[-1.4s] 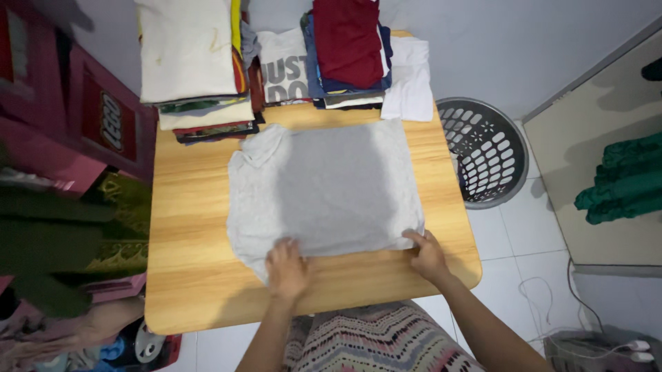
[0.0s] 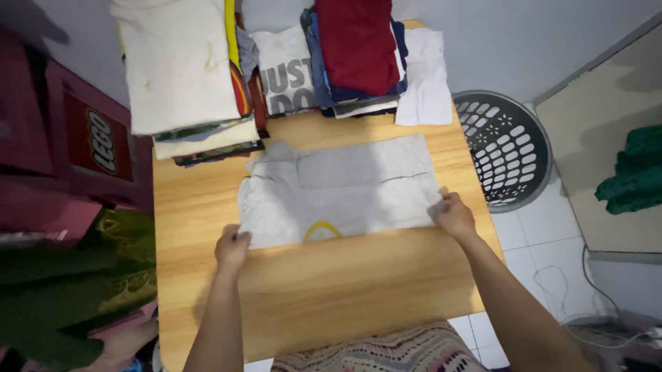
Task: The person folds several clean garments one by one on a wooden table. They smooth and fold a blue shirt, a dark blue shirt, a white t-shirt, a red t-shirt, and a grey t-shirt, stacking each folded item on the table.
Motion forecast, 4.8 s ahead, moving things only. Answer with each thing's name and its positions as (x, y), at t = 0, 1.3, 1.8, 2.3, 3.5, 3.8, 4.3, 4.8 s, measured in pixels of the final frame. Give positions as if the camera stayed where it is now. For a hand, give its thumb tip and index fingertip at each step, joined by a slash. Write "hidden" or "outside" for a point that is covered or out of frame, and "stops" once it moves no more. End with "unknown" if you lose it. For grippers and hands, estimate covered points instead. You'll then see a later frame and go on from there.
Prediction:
grey t-shirt with yellow print: (339, 193) (346, 213) (348, 219) (353, 220) (357, 218) (353, 219) (350, 222) (351, 228)
left hand: (250, 231)/(244, 231) (254, 269)/(248, 262) (253, 283)/(245, 284) (256, 253)/(259, 256) (256, 254)/(257, 258) (275, 270)/(262, 256) (267, 267)/(262, 259) (335, 240)/(333, 225)
right hand: (431, 209)/(445, 196) (441, 233)/(447, 239) (450, 242)/(460, 237) (330, 226)/(329, 222) (319, 245)/(324, 252) (309, 264)/(321, 264) (303, 270)/(301, 257) (401, 208)/(400, 203)

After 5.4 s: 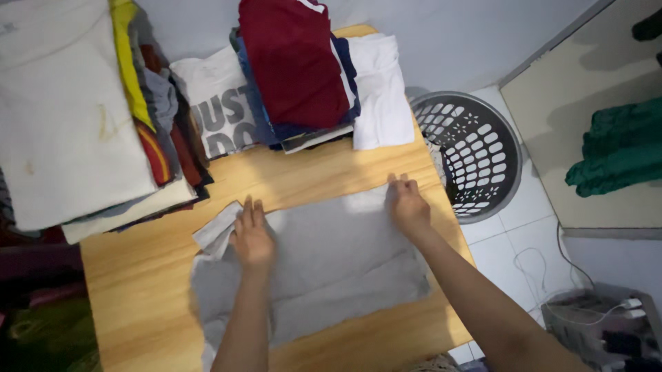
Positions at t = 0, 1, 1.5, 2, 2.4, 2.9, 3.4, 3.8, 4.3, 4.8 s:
grey t-shirt with yellow print: (313, 267) (320, 292) (313, 299) (328, 291) (322, 295) (319, 290) (330, 283) (331, 283) (324, 290) (317, 288)
left hand: (266, 229)/(256, 206) (243, 310)/(241, 297) (249, 331)/(242, 311) (247, 333)/(240, 325) (255, 348)/(250, 336) (245, 359)/(236, 348) (234, 296)/(232, 296) (231, 306)/(222, 300) (252, 313)/(233, 298) (355, 298)/(347, 262)
right hand: (392, 194)/(393, 178) (423, 268)/(421, 263) (409, 286)/(405, 261) (379, 278)/(381, 245) (269, 336)/(258, 319) (289, 330)/(277, 327) (279, 283)/(285, 265) (289, 288)/(295, 266) (325, 286)/(330, 274) (421, 273)/(436, 263)

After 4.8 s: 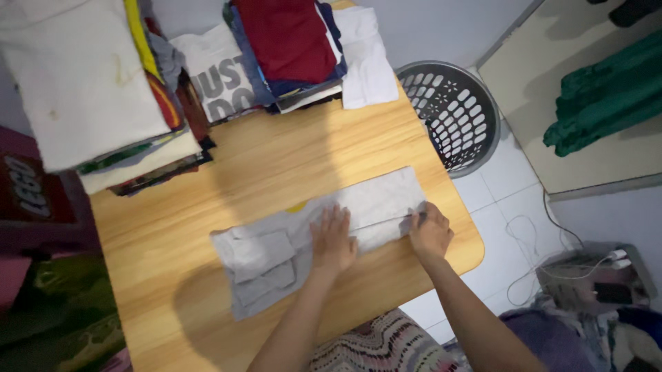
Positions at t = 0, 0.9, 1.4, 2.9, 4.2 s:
grey t-shirt with yellow print: (319, 238) (280, 250) (274, 254) (307, 217) (338, 222)
left hand: (354, 241)/(344, 210) (233, 247)/(251, 227) (242, 270)/(228, 251) (268, 215)/(297, 199) (320, 224)/(321, 201)
right hand: (412, 215)/(425, 206) (282, 253)/(285, 233) (308, 259)/(305, 247) (309, 254)/(296, 242) (357, 214)/(350, 197)

